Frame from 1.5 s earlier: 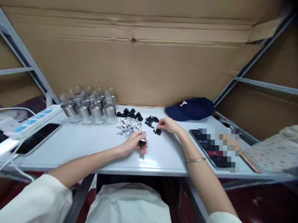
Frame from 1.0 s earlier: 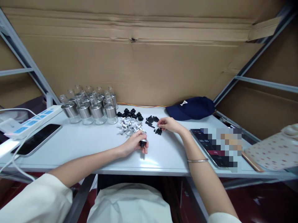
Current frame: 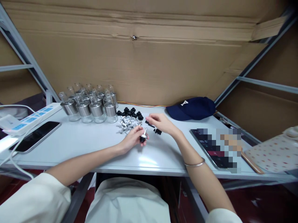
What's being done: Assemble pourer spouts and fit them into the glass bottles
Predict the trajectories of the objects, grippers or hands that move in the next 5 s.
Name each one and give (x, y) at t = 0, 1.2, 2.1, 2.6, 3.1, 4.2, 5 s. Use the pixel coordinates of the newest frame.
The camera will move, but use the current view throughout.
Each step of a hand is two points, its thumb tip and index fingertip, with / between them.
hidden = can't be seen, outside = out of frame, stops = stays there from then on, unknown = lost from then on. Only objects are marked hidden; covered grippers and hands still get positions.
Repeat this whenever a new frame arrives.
silver pourer spout: (144, 134) (141, 126) (160, 103) (156, 107) (153, 108) (152, 110) (143, 137)
black pourer stopper: (142, 139) (137, 123) (123, 113) (135, 108) hidden hidden hidden
left hand: (147, 129)/(143, 132) (138, 125)/(137, 122) (123, 109)/(124, 114) (135, 109)/(137, 106) (135, 111)/(136, 109) (127, 113)/(130, 111) (131, 112)/(132, 114)
right hand: (146, 117)/(152, 125) (141, 123)/(143, 131) (163, 107)/(158, 104) (159, 109)/(157, 107) (156, 111)/(154, 109) (156, 112)/(153, 111) (146, 137)/(145, 138)

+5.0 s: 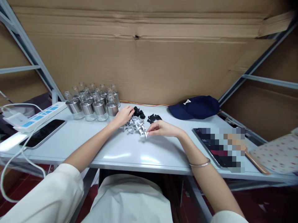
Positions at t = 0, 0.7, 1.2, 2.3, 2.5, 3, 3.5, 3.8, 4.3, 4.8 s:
pile of silver pourer spouts: (135, 126) (140, 130) (135, 130) (127, 127) (129, 130) (126, 125) (126, 125) (135, 132) (134, 132) (129, 125)
left hand: (133, 111)/(134, 113) (143, 138)/(146, 123) (138, 138)/(141, 127) (122, 110)/(128, 108) (129, 120)/(133, 120) (141, 134)/(143, 132) (129, 118)/(133, 118) (135, 125)/(137, 127) (136, 127)/(139, 128) (141, 135)/(144, 127)
right hand: (148, 135)/(147, 136) (144, 144)/(144, 123) (133, 145)/(133, 115) (131, 145)/(129, 118) (130, 144)/(129, 117) (140, 131)/(139, 119) (145, 128)/(144, 129) (143, 134)/(145, 134) (142, 142)/(139, 140) (147, 130)/(147, 131)

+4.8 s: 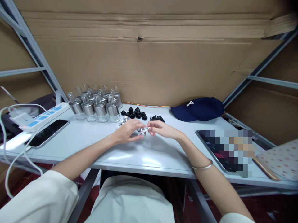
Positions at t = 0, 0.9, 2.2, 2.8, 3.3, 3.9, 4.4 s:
silver pourer spout: (145, 130) (157, 160) (148, 122) (147, 123) (148, 127) (149, 127) (149, 132)
left hand: (143, 137)/(146, 128) (141, 132)/(145, 132) (145, 129)/(148, 128) (147, 131)/(148, 128) (149, 134)/(149, 126) (145, 128)/(151, 125) (151, 140)/(153, 132)
right hand: (148, 131)/(149, 133) (162, 165)/(151, 147) (149, 118)/(146, 123) (148, 123)/(145, 121) (150, 124)/(146, 120) (151, 122)/(149, 121) (150, 125)/(149, 125)

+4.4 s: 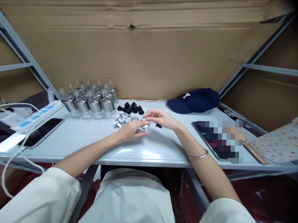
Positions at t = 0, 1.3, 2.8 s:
right hand: (146, 119)/(145, 119) (162, 120)/(160, 121) (150, 121)/(150, 119)

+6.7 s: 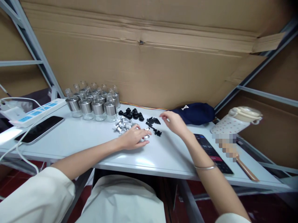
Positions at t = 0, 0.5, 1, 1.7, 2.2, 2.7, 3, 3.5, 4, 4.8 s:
silver pourer spout: (146, 136) (146, 137) (145, 134) (144, 131) (143, 129) (144, 131) (144, 131) (144, 132) (144, 131) (154, 118)
small black plastic tube: hidden hidden hidden (150, 130) (159, 125) (161, 128) (167, 124) hidden hidden hidden
left hand: (148, 141)/(150, 136) (148, 142)/(150, 137) (145, 137)/(148, 134) (143, 133)/(149, 132) (143, 130)/(147, 130) (143, 131)/(147, 132) (143, 132)/(146, 132) (142, 133)/(147, 133) (143, 132)/(147, 132) (135, 111)/(137, 110)
right hand: (164, 118)/(160, 118) (152, 126)/(149, 127) (157, 118)/(158, 119) (149, 126)/(147, 125) (157, 122)/(154, 122) (165, 126)/(160, 127) (170, 128)/(167, 128) (160, 128)/(157, 123) (154, 120)/(152, 118) (157, 117)/(158, 117)

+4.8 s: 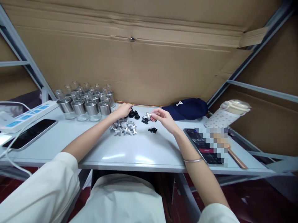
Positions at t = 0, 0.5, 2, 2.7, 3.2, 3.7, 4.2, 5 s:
silver pourer spout: (149, 116) (152, 113) (144, 122) (146, 121) hidden hidden hidden hidden
black pourer stopper: (131, 109) (136, 109) (139, 122) (146, 125) (144, 124) (141, 122) (142, 123) (142, 125)
left hand: (130, 109)/(132, 108) (137, 113)/(136, 109) (140, 126)/(138, 121) (141, 126)/(144, 124) (143, 125)/(142, 121) (142, 124)/(140, 121) stops
right hand: (152, 115)/(152, 115) (155, 112)/(155, 112) (145, 125)/(147, 125) (146, 120)/(145, 123) (144, 120)/(143, 121) (142, 124)/(140, 121) (142, 126)/(141, 122) (144, 128)/(141, 123)

